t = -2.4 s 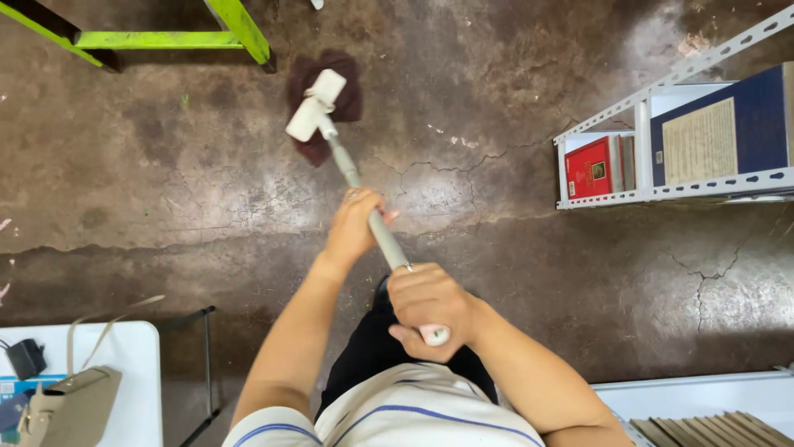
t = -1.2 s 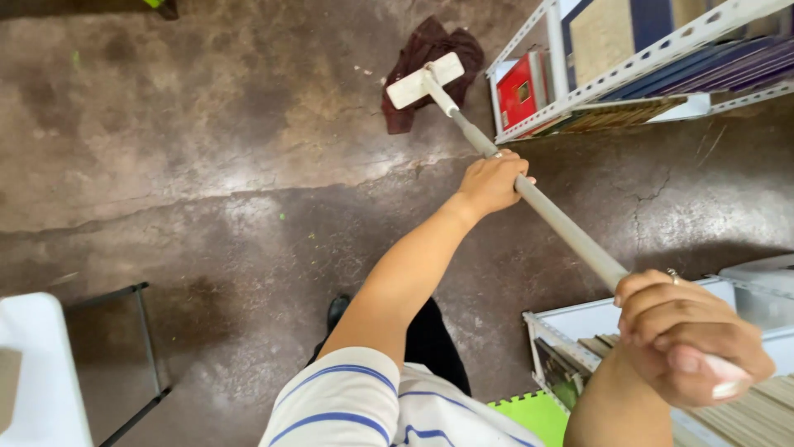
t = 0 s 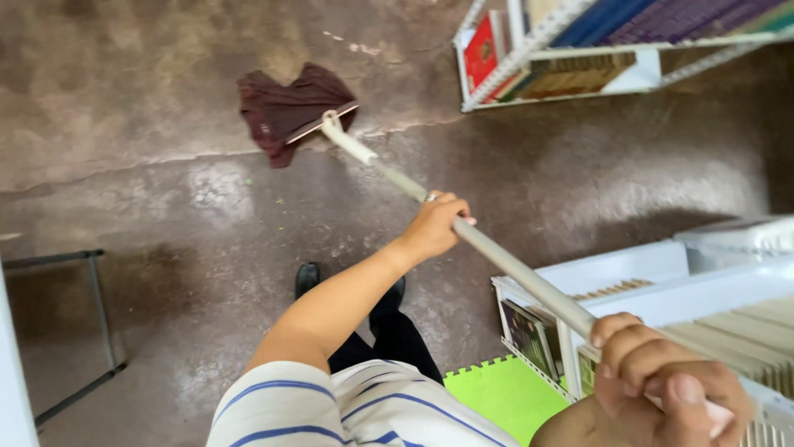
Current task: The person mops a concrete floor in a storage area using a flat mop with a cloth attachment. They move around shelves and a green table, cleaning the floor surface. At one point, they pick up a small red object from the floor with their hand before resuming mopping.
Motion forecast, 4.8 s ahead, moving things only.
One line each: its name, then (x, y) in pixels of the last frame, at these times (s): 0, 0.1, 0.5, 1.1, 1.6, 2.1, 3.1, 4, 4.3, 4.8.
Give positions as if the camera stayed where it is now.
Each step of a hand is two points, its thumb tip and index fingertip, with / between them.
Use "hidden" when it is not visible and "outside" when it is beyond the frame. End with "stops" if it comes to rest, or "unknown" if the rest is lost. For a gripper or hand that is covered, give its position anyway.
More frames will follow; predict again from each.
flat mop with gray handle: (419, 194) (475, 191) (513, 177) (440, 224) (428, 171) (505, 134) (75, 181) (496, 298) (526, 284) (214, 214)
dark maroon cloth: (295, 109) (367, 104) (452, 86) (347, 151) (376, 100) (447, 56) outside (432, 216) (474, 205) (117, 172)
left hand: (469, 222)/(465, 223) (510, 222)/(506, 225) (545, 210)/(522, 212) (504, 242)/(475, 242) (471, 208)/(452, 209) (522, 182)/(509, 180) (151, 184)/(167, 180) (529, 319)/(516, 313) (533, 305)/(539, 305) (302, 216)/(301, 215)
right hand: (677, 392)/(659, 406) (714, 408)/(693, 422) (705, 376)/(690, 393) outside (527, 365)/(514, 383) (581, 290)/(577, 300) (90, 328)/(125, 335) outside outside (306, 389)/(340, 387)

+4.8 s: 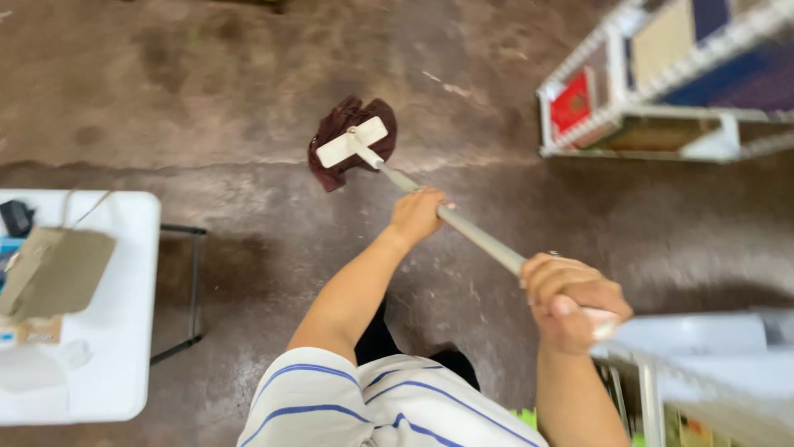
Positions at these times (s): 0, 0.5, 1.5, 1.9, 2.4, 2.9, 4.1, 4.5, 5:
flat mop with gray handle: (409, 186) (277, 103) outside outside (200, 17) (173, 21) (196, 24) (210, 33) (231, 46)
dark maroon cloth: (351, 142) (208, 79) outside outside outside outside outside outside outside
left hand: (443, 211)/(440, 210) (339, 134)/(331, 130) (364, 15)/(359, 19) outside/(206, 6) (278, 76)/(273, 74) (210, 79)/(218, 67) (221, 96)/(227, 84) (233, 94)/(241, 83) (278, 126)/(275, 106)
right hand: (558, 306)/(563, 320) (375, 121)/(385, 141) outside outside (276, 63)/(253, 52) (208, 114)/(217, 113) (225, 118)/(224, 126) (244, 113)/(244, 130) (287, 146)/(292, 148)

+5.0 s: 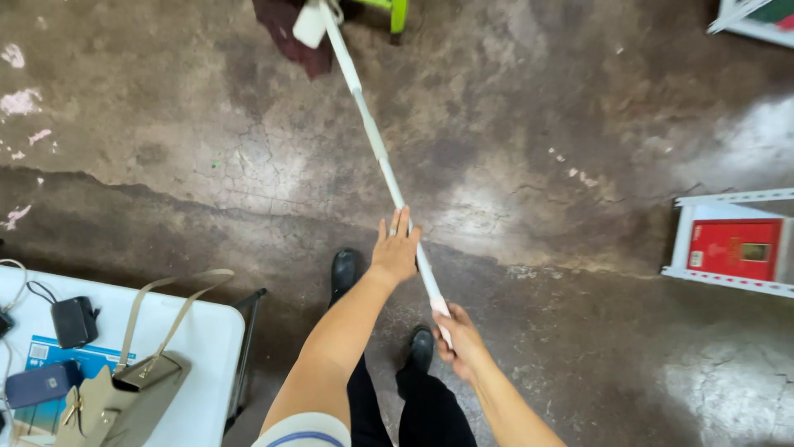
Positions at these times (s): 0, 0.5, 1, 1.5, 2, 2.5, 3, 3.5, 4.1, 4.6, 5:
flat mop with gray handle: (381, 155) (446, 258) (320, 285) (164, 313) (477, 420) outside outside outside outside outside outside
dark maroon cloth: (295, 31) (310, 172) (146, 240) (46, 296) (369, 360) outside outside outside outside outside outside
left hand: (414, 258)/(414, 230) (503, 290)/(504, 288) (428, 279)/(421, 278) (290, 284)/(274, 265) (496, 388)/(471, 365) outside outside outside outside outside outside
right hand: (439, 315)/(438, 307) outside outside/(577, 432) outside outside outside outside outside outside outside outside

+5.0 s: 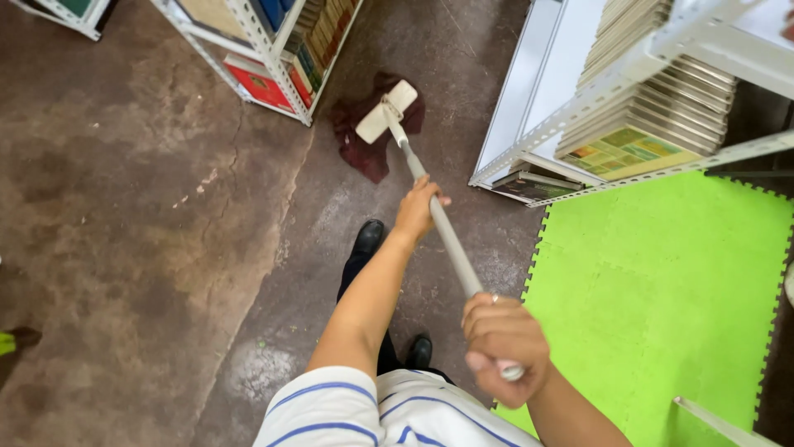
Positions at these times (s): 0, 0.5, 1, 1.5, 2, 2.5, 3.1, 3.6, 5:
flat mop with gray handle: (418, 173) (394, 3) (372, 29) (389, 105) outside (463, 29) (441, 78) (495, 24) outside
dark maroon cloth: (376, 124) outside outside (355, 40) outside outside outside outside outside
left hand: (447, 198)/(445, 197) (407, 69)/(413, 56) (410, 101)/(402, 88) (435, 176)/(423, 168) (426, 84)/(432, 53) (473, 142)/(494, 92) (453, 168)/(432, 164) (510, 103)/(502, 101) outside
right hand: (470, 359)/(478, 370) (411, 86)/(407, 95) (420, 129)/(417, 135) (317, 240)/(331, 265) (486, 8)/(467, 30) (499, 116)/(475, 133) (349, 178)/(369, 190) (501, 66)/(490, 80) outside

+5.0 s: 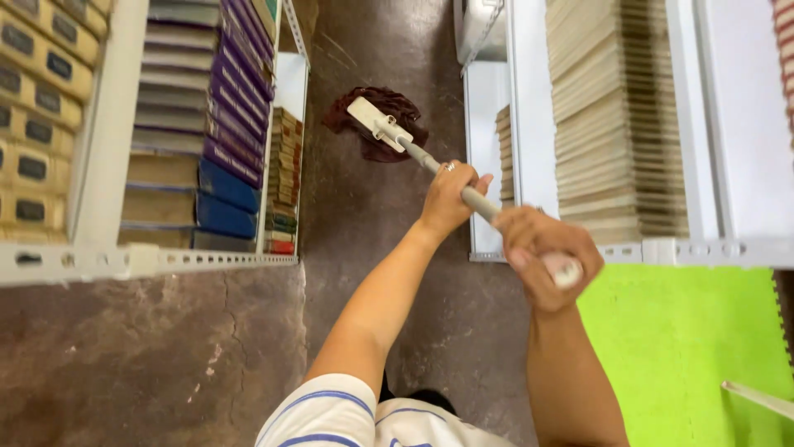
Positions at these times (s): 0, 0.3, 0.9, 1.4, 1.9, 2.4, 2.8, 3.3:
flat mop with gray handle: (431, 164) (421, 74) outside outside outside outside outside outside
dark maroon cloth: (375, 122) (379, 17) outside outside outside outside outside outside
left hand: (489, 179)/(470, 190) (461, 104)/(445, 123) outside outside outside outside outside outside
right hand: (514, 255)/(536, 261) (459, 159)/(472, 177) outside outside outside outside outside outside

